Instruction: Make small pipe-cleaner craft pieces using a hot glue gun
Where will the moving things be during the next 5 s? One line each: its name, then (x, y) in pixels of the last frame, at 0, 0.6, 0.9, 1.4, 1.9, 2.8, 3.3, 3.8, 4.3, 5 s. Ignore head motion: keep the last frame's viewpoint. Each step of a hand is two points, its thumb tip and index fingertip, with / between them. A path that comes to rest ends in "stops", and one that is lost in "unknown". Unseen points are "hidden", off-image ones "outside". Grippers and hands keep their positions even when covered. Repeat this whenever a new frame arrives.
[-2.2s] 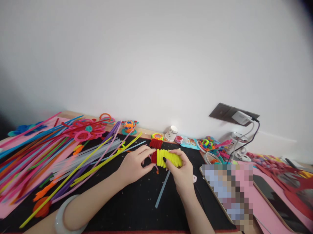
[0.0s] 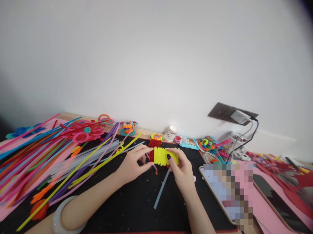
yellow woven pipe-cleaner panel: (165, 157) (166, 157) (165, 160) (166, 158) (161, 158) (161, 155) (159, 155) (156, 159) (161, 157) (175, 150)
red woven pipe-cleaner piece: (152, 156) (156, 159) (156, 162) (155, 159) (154, 157) (156, 157) (155, 158) (156, 157) (157, 157) (170, 151)
left hand: (150, 161)/(155, 151) (156, 159)/(158, 160) (156, 160)/(157, 163) (154, 156)/(153, 160) (152, 153)/(153, 158) (154, 154)/(155, 162) (152, 153)/(155, 161) (152, 153)/(152, 159) (154, 153)/(150, 167) (154, 155)/(157, 168)
right hand: (170, 157)/(167, 150) (171, 161)/(166, 150) (168, 165)/(159, 154) (167, 162)/(158, 154) (164, 166)/(156, 151) (165, 161)/(157, 148) (164, 163)/(155, 148) (159, 169)/(154, 150) (160, 163)/(156, 149) (171, 155)/(171, 151)

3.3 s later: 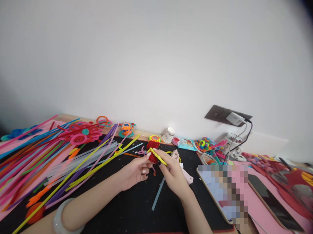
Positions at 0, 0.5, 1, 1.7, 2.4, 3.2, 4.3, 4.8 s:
yellow woven pipe-cleaner panel: (157, 156) (154, 160) (159, 158) (172, 151) (171, 152) (168, 154) (155, 155) (155, 158)
red woven pipe-cleaner piece: (153, 159) (154, 159) (155, 158) (168, 152) (167, 153) (163, 157) (156, 162) (157, 164)
left hand: (151, 154)/(153, 162) (151, 154)/(150, 160) (152, 154)/(148, 168) (152, 156)/(155, 168) (156, 167)/(146, 169) (146, 151)/(147, 146) (154, 160)/(159, 160) (155, 164)/(160, 162)
right hand: (162, 164)/(153, 149) (157, 169)/(152, 151) (158, 164)/(154, 150) (168, 156)/(168, 152) (167, 157)/(168, 150) (164, 162)/(164, 152) (160, 168)/(160, 153) (161, 170)/(160, 157)

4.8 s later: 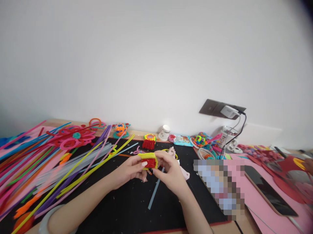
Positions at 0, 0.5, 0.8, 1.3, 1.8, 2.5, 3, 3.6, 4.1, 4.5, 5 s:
yellow woven pipe-cleaner panel: (148, 157) (149, 159) (145, 152) (142, 148) (147, 153) (152, 162) (152, 162) (152, 164) (152, 164) (152, 164) (151, 160)
red woven pipe-cleaner piece: (149, 163) (150, 165) (147, 157) (144, 152) (148, 159) (153, 168) (152, 168) (154, 169) (154, 169) (154, 169) (152, 166)
left hand: (148, 163)/(153, 161) (150, 166)/(155, 163) (146, 157)/(149, 157) (142, 153)/(145, 149) (147, 157)/(150, 157) (152, 164)/(157, 164) (155, 174)/(158, 169) (152, 167)/(157, 169) (152, 169)/(156, 170) (152, 169)/(157, 169) (151, 165)/(156, 164)
right hand: (154, 169)/(152, 155) (153, 170)/(148, 158) (174, 160)/(172, 151) (174, 169)/(173, 158) (163, 167)/(161, 155) (156, 173)/(154, 165) (156, 174)/(154, 165) (156, 175)/(154, 167) (156, 176)/(154, 167) (156, 176)/(154, 167) (158, 172)/(155, 162)

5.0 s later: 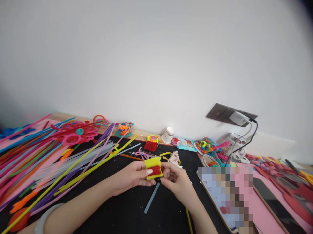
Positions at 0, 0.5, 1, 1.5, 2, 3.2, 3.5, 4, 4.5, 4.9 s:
yellow woven pipe-cleaner panel: (154, 165) (145, 151) (143, 149) (148, 157) stops
red woven pipe-cleaner piece: (155, 171) (147, 155) (144, 153) (146, 161) (149, 165) (146, 163) stops
pale pink hot glue gun: (175, 160) (173, 164) (184, 162) (171, 169) (171, 168) (168, 169) stops
left hand: (154, 171)/(159, 169) (145, 157)/(149, 153) (145, 155)/(148, 148) (149, 163)/(151, 153) (152, 169)/(155, 164) (151, 166)/(153, 157) stops
right hand: (160, 179)/(158, 167) (177, 173)/(179, 161) (182, 171)/(180, 170) (166, 174)/(166, 176) (165, 172)/(167, 177) (162, 173)/(167, 179) (164, 173)/(167, 178) (165, 173)/(167, 179) (165, 173)/(167, 179) (162, 174)/(164, 179)

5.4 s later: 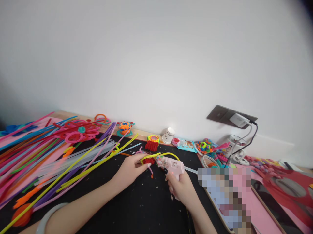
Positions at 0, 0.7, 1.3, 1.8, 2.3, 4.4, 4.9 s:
pale pink hot glue gun: (172, 166) (171, 167) (171, 167) (172, 167) (176, 166) (174, 172) (175, 172)
left hand: (151, 164)/(154, 157) (151, 164)/(154, 157) (151, 163)/(154, 155) (151, 163)/(153, 154) (147, 155)/(150, 154) (154, 169)/(156, 156) (153, 171)/(155, 157)
right hand: (166, 171)/(168, 178) (164, 172)/(167, 178) (164, 173)/(167, 178) (165, 171)/(169, 179) (168, 170)/(171, 177) (170, 179)/(165, 178) (171, 178)/(168, 179)

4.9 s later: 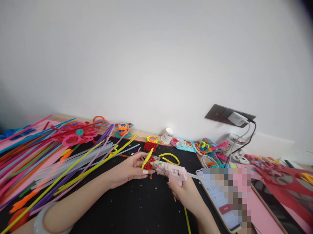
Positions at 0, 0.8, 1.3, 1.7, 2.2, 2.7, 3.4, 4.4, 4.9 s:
red woven pipe-cleaner piece: (149, 164) (151, 168) (149, 169) (149, 170) (151, 168) (149, 169) (148, 171) (149, 172) (150, 166)
left hand: (150, 172)/(153, 158) (149, 178)/(154, 161) (149, 177)/(154, 161) (149, 178)/(154, 161) (149, 177)/(154, 161) (149, 178)/(154, 162) (149, 179)/(154, 162) (149, 178)/(153, 163) (151, 175)/(153, 160)
right hand: (168, 178)/(165, 180) (169, 176)/(166, 174) (168, 179)/(165, 178) (168, 180)/(165, 179) (168, 175)/(166, 171) (168, 181)/(165, 178) (167, 182)/(163, 179) (170, 181)/(168, 179) (167, 180)/(162, 177)

